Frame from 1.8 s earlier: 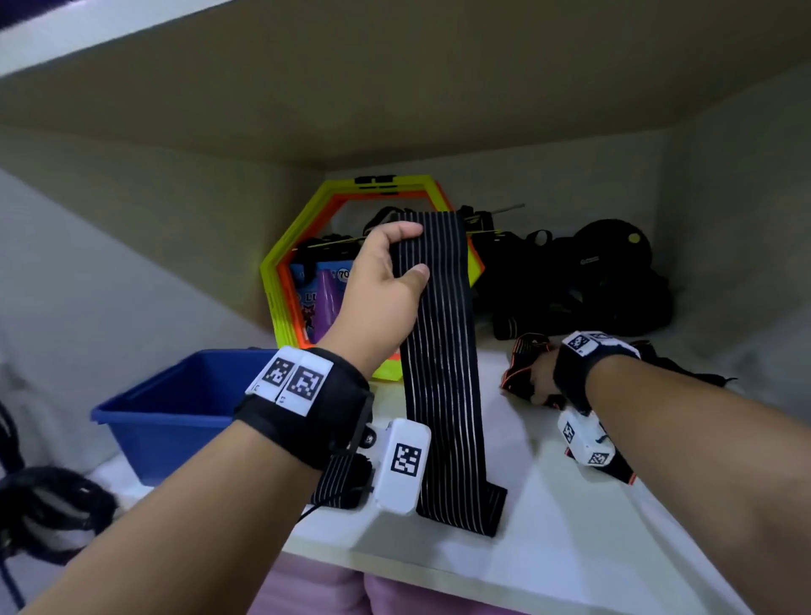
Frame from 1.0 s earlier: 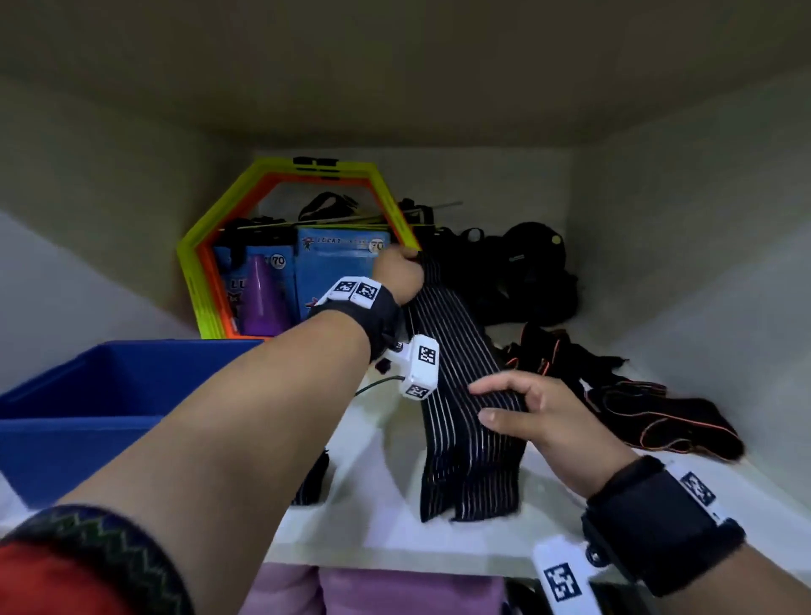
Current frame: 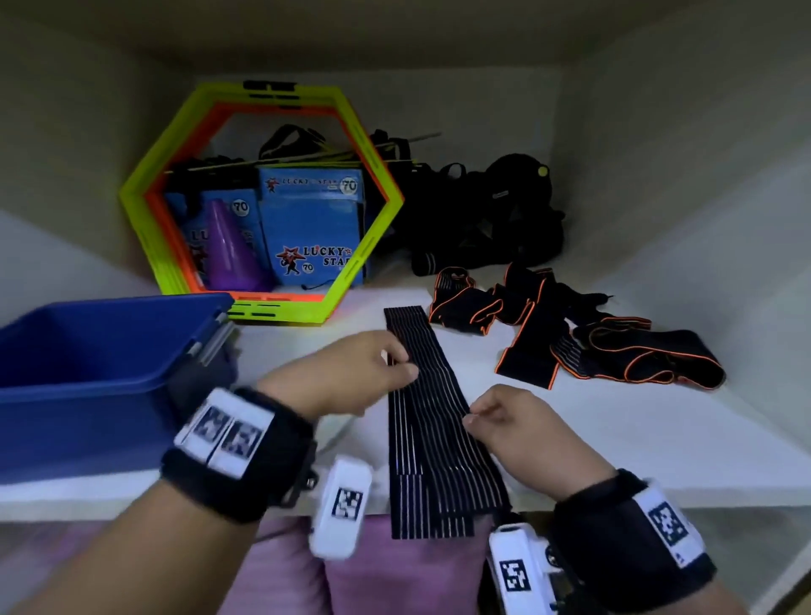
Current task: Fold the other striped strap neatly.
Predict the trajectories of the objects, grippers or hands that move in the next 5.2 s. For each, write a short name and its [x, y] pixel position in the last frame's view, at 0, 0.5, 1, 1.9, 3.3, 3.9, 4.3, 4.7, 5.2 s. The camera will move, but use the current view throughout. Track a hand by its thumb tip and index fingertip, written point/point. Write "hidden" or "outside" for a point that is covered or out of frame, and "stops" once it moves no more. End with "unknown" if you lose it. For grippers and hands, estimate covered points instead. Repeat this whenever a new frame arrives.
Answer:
black strap with white stripes: [433, 418] [429, 421] [425, 410] [423, 422] [418, 426] [420, 421] [415, 439] [410, 438] [411, 422]
left hand: [417, 366]/[405, 370] [389, 406]/[389, 408] [405, 349]/[412, 355] [416, 552]/[427, 501] [421, 563]/[411, 531] [395, 471]/[390, 467] [405, 466]/[393, 500] [402, 482]/[400, 474] [395, 495]/[400, 446]
right hand: [463, 415]/[470, 420] [466, 419]/[464, 425] [439, 359]/[440, 360] [462, 550]/[443, 473] [459, 556]/[446, 488] [479, 478]/[459, 457] [453, 485]/[466, 461] [438, 488]/[442, 486] [454, 501]/[441, 467]

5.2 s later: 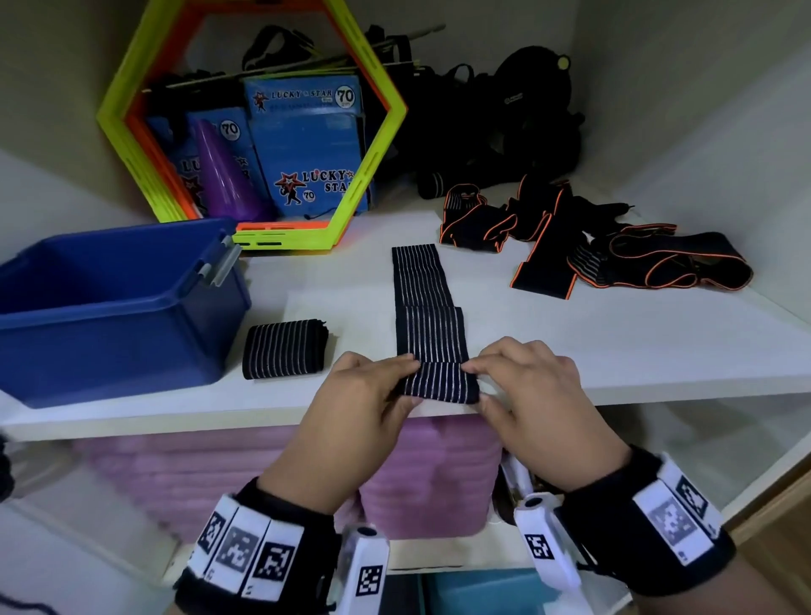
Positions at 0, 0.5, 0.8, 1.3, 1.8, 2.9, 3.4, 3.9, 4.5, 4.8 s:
black strap with white stripes: [430, 332] [426, 322] [420, 322] [418, 324] [411, 321] [436, 330] [443, 331] [447, 337] [443, 331] [452, 344]
left hand: [418, 400]/[419, 355] [403, 354]/[403, 352] [392, 349]/[386, 350] [402, 365]/[404, 352] [399, 357]/[391, 359] [430, 368]/[413, 350] [418, 349]/[409, 331] [420, 345]/[427, 329] [426, 369]/[426, 325] [436, 338]/[416, 376]
right hand: [475, 402]/[461, 373] [472, 345]/[488, 379] [455, 344]/[475, 370] [449, 356]/[439, 357] [449, 346]/[465, 364] [442, 380]/[460, 342] [473, 342]/[486, 319] [474, 336]/[476, 339] [469, 351]/[465, 329] [481, 322]/[490, 337]

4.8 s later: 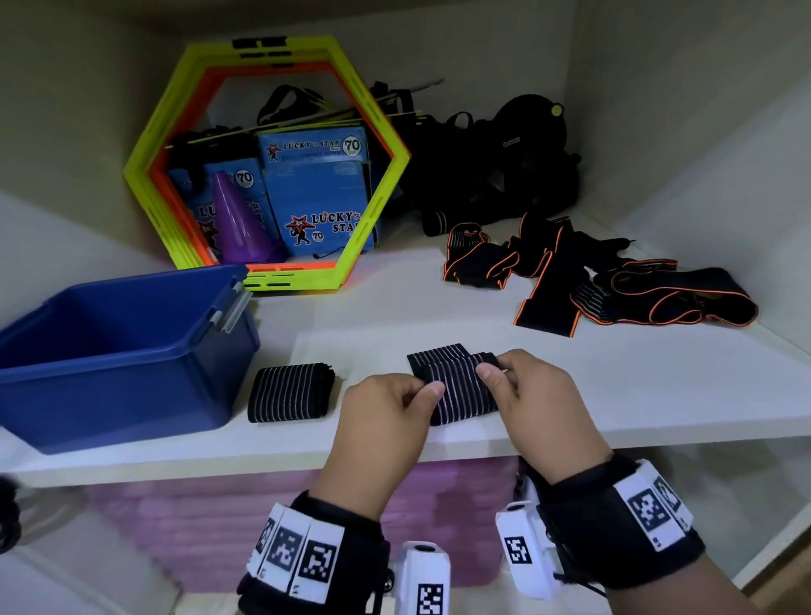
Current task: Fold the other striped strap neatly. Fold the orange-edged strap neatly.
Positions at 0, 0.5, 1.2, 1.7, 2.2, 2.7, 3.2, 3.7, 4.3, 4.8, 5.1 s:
black strap with white stripes: [456, 384] [452, 386] [464, 397] [454, 398] [381, 382] stops
black strap with orange edges: [555, 284] [555, 284] [555, 284] [555, 284] [555, 284] [555, 284] [555, 284] [554, 291] [543, 283] [538, 236] [563, 222]
tangle of black orange-edged straps: [667, 294] [667, 294] [667, 294] [667, 294] [667, 294] [667, 294] [667, 294] [667, 294] [606, 289] [666, 252] [720, 247]
left hand: [439, 381]/[419, 420] [438, 384]/[419, 379] [462, 428]/[469, 376] [442, 386]/[427, 368] [356, 419]/[356, 398] [377, 397]/[378, 387] [566, 305]/[565, 296] [561, 342]/[558, 326] [552, 294]/[540, 308] [524, 181]/[511, 190] [476, 160]/[512, 137]
right hand: [484, 364]/[494, 378] [474, 372]/[486, 362] [481, 400]/[478, 339] [471, 382]/[494, 365] [402, 388]/[402, 362] [424, 389]/[426, 368] [636, 311]/[679, 314] [610, 329]/[610, 321] [646, 299]/[653, 295] [671, 170]/[664, 180] [653, 151]/[639, 157]

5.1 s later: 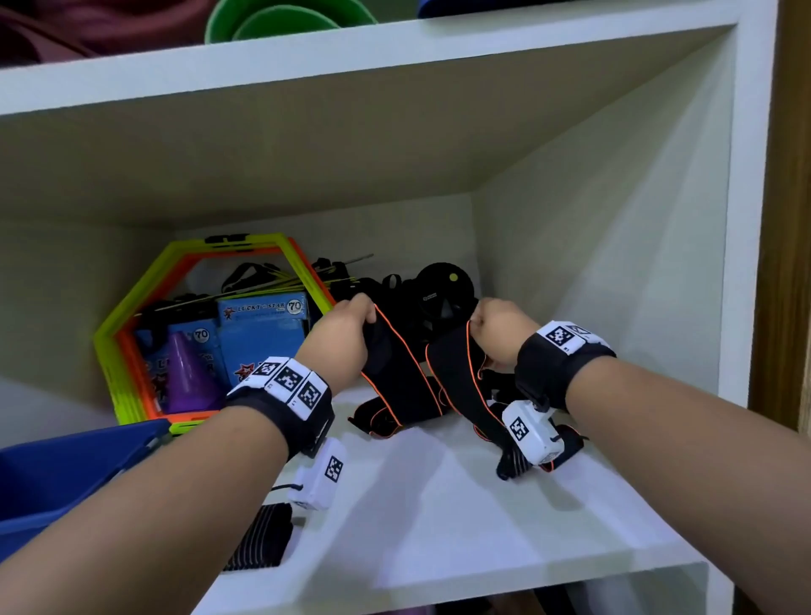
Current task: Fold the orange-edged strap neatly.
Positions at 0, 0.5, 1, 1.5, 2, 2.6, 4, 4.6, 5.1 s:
black strap with orange edges: [444, 370] [427, 384] [420, 363] [445, 381] [424, 389] [405, 384] [378, 296] [392, 501] [389, 501]
tangle of black orange-edged straps: [513, 399] [473, 415] stops
left hand: [344, 336]/[369, 320] [334, 331]/[366, 323] [358, 290]/[361, 277] [358, 297]/[372, 285] [388, 304]/[381, 282] [366, 276]/[349, 243] [351, 271]/[325, 249] [353, 593]/[369, 567] [365, 571]/[365, 545]
right hand: [478, 323]/[474, 326] [461, 364]/[431, 372] [427, 323]/[434, 320] [422, 294]/[417, 282] [406, 316]/[418, 305] [390, 271]/[388, 257] [381, 263]/[393, 239] [412, 601]/[397, 561] [403, 566]/[406, 551]

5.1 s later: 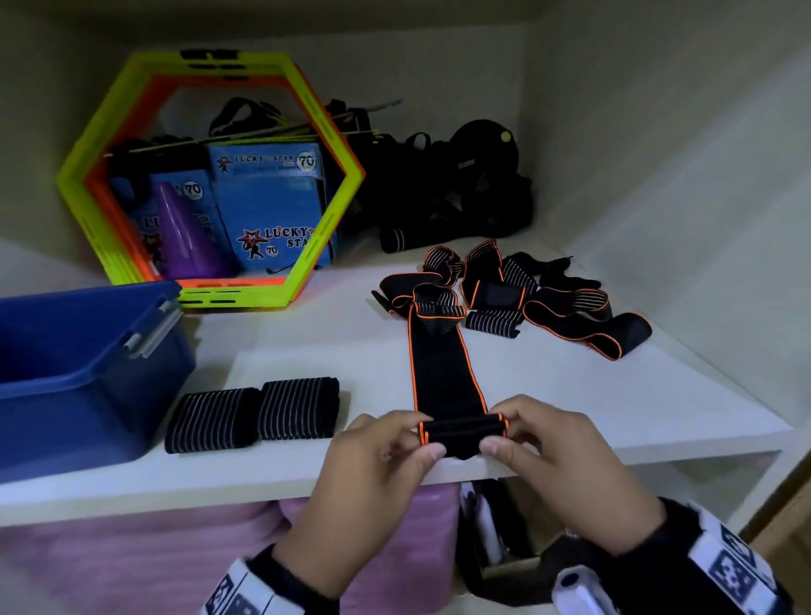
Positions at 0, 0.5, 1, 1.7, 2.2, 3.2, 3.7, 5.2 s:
black strap with orange edges: [447, 380] [457, 376] [459, 378] [457, 380] [461, 388] [461, 382] [462, 378] [469, 383]
left hand: [442, 450]/[441, 425] [435, 425]/[432, 436] [442, 430]/[448, 408] [447, 440]/[450, 413] [442, 413]/[435, 405] [470, 444]/[457, 388] [455, 405]/[438, 387] [449, 413]/[447, 383]
right hand: [484, 446]/[485, 433] [487, 410]/[474, 410] [481, 408]/[495, 408] [487, 440]/[485, 421] [486, 410]/[535, 451] [487, 415]/[486, 409] [490, 403]/[509, 387] [487, 418]/[494, 398]

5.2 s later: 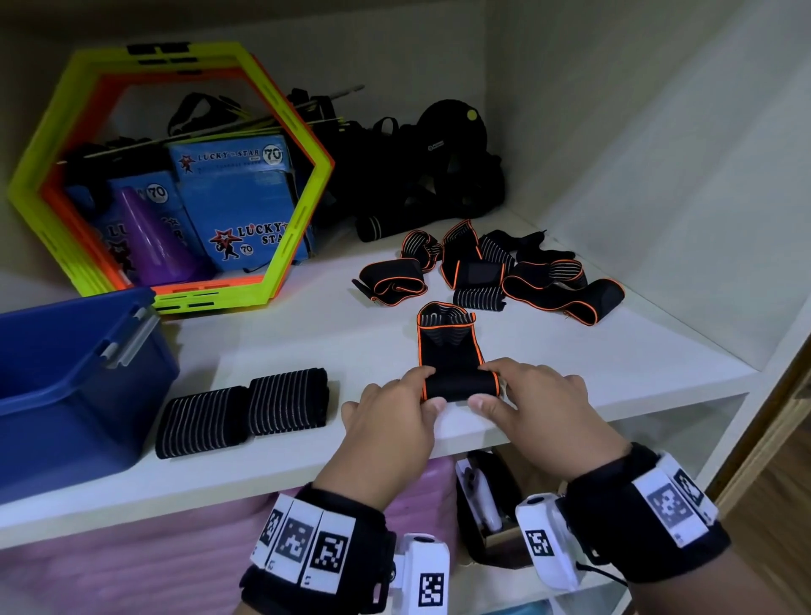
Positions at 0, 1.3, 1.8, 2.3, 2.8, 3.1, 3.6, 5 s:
black strap with orange edges: [454, 360] [450, 379] [451, 376] [444, 362] [448, 367] [449, 378] [454, 384] [437, 363]
left hand: [437, 390]/[433, 362] [432, 368]/[414, 364] [428, 372]/[421, 345] [446, 385]/[436, 374] [429, 380]/[428, 364] [429, 371]/[418, 371] [424, 368]/[408, 373] [416, 370]/[417, 348]
right hand: [474, 391]/[479, 372] [460, 379]/[457, 357] [456, 378]/[471, 351] [457, 386]/[465, 368] [471, 380]/[480, 380] [472, 370]/[486, 382] [479, 383]/[488, 358] [444, 386]/[453, 361]

